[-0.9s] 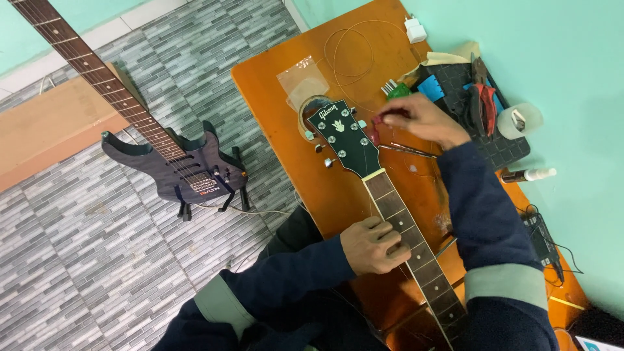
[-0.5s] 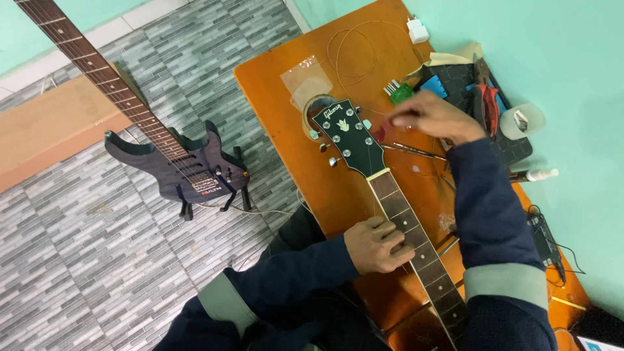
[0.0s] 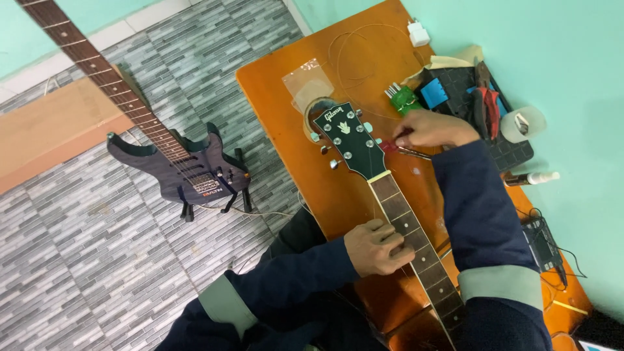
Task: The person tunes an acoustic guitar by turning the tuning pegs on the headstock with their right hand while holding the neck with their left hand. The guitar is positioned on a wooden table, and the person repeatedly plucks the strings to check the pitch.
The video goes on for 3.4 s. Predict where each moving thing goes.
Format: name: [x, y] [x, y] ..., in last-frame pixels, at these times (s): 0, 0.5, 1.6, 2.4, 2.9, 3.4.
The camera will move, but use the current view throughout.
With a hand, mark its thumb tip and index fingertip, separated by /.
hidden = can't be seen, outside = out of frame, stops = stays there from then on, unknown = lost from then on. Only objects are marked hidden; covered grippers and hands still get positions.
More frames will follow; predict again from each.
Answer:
red string winder: [390, 144] [393, 129] [383, 125] [427, 183] [428, 219] [428, 219]
left hand: [399, 238]/[398, 254] [397, 237]/[395, 254] [398, 241]/[398, 258] [399, 298]/[381, 281] [374, 304]/[363, 291] [365, 318]/[359, 304]
right hand: [390, 140]/[389, 143] [398, 125]/[387, 120] [389, 119]/[395, 131] [430, 180]/[431, 184] outside/[521, 328] outside

